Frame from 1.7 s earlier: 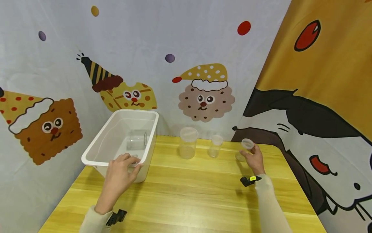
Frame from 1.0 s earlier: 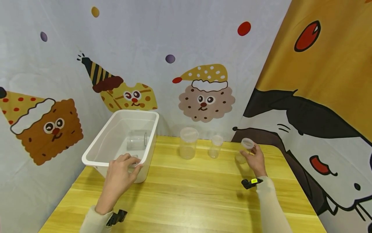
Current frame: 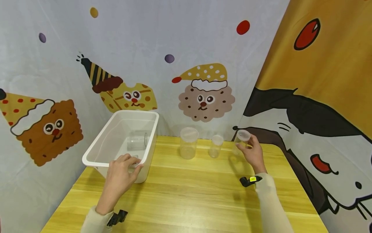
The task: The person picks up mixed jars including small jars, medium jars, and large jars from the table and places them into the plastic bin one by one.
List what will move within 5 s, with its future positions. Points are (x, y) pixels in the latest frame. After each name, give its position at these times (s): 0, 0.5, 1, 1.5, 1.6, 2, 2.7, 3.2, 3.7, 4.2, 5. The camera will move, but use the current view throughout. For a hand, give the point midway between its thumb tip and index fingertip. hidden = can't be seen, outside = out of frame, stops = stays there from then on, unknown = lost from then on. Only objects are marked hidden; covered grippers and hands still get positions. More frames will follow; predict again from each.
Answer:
small clear plastic jar with lid: (241, 142) (238, 140) (233, 138) (227, 134) (226, 134) (220, 132) (210, 129) (204, 127) (198, 125) (191, 123) (177, 121)
right hand: (243, 139) (241, 137) (234, 134) (228, 130) (227, 130) (220, 128) (210, 126) (205, 124) (198, 121) (190, 120) (177, 118)

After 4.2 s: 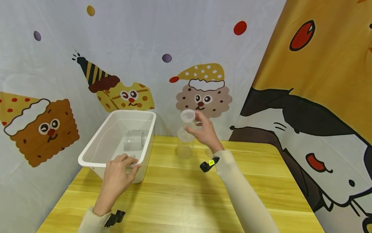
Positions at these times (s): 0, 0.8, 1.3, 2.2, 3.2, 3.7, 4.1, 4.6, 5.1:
small clear plastic jar with lid: (188, 123) (175, 121) (168, 118) (145, 118) (133, 151) stops
right hand: (188, 120) (175, 117) (165, 116) (141, 117) (129, 120) (133, 121) (140, 122) (151, 121) (162, 120)

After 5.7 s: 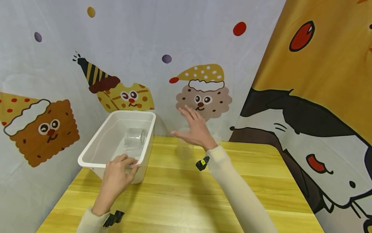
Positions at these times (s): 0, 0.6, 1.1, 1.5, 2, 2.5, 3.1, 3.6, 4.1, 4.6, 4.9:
right hand: (177, 121) (191, 120) (202, 121) (208, 123) (214, 127) (217, 131) (217, 136) (215, 142) (214, 145) stops

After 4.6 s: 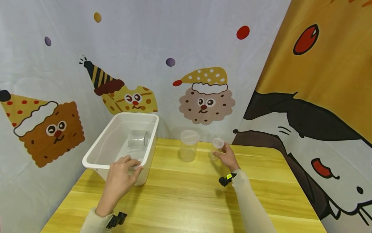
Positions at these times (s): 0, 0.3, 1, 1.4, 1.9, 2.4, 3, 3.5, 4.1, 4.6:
small clear plastic jar with lid: (216, 150) (216, 149) (216, 146) (214, 143) (210, 137) (204, 130) (191, 125) (182, 122) (170, 122) (159, 121)
right hand: (217, 148) (218, 148) (217, 146) (217, 143) (212, 136) (205, 130) (192, 124) (182, 122) (169, 121) (158, 122)

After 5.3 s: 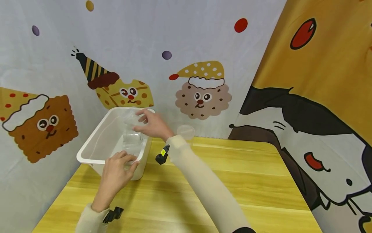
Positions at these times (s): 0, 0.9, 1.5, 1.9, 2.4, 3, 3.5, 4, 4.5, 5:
small clear plastic jar with lid: (135, 120) (118, 150) stops
right hand: (134, 121) (132, 120) (139, 122) (152, 122) (163, 122) (173, 120) (180, 121) (185, 124) (188, 127) (189, 132)

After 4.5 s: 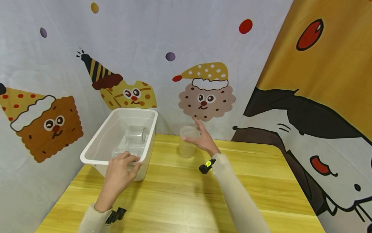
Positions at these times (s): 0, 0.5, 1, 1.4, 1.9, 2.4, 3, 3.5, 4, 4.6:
large clear plastic jar with lid: (188, 142) (187, 143) (186, 143) (185, 144) (186, 142) (185, 138) (178, 132) (172, 129) (162, 126) (150, 119)
right hand: (191, 129) (192, 134) (190, 136) (189, 137) (189, 134) (187, 131) (182, 126) (176, 121) (166, 115) (151, 110)

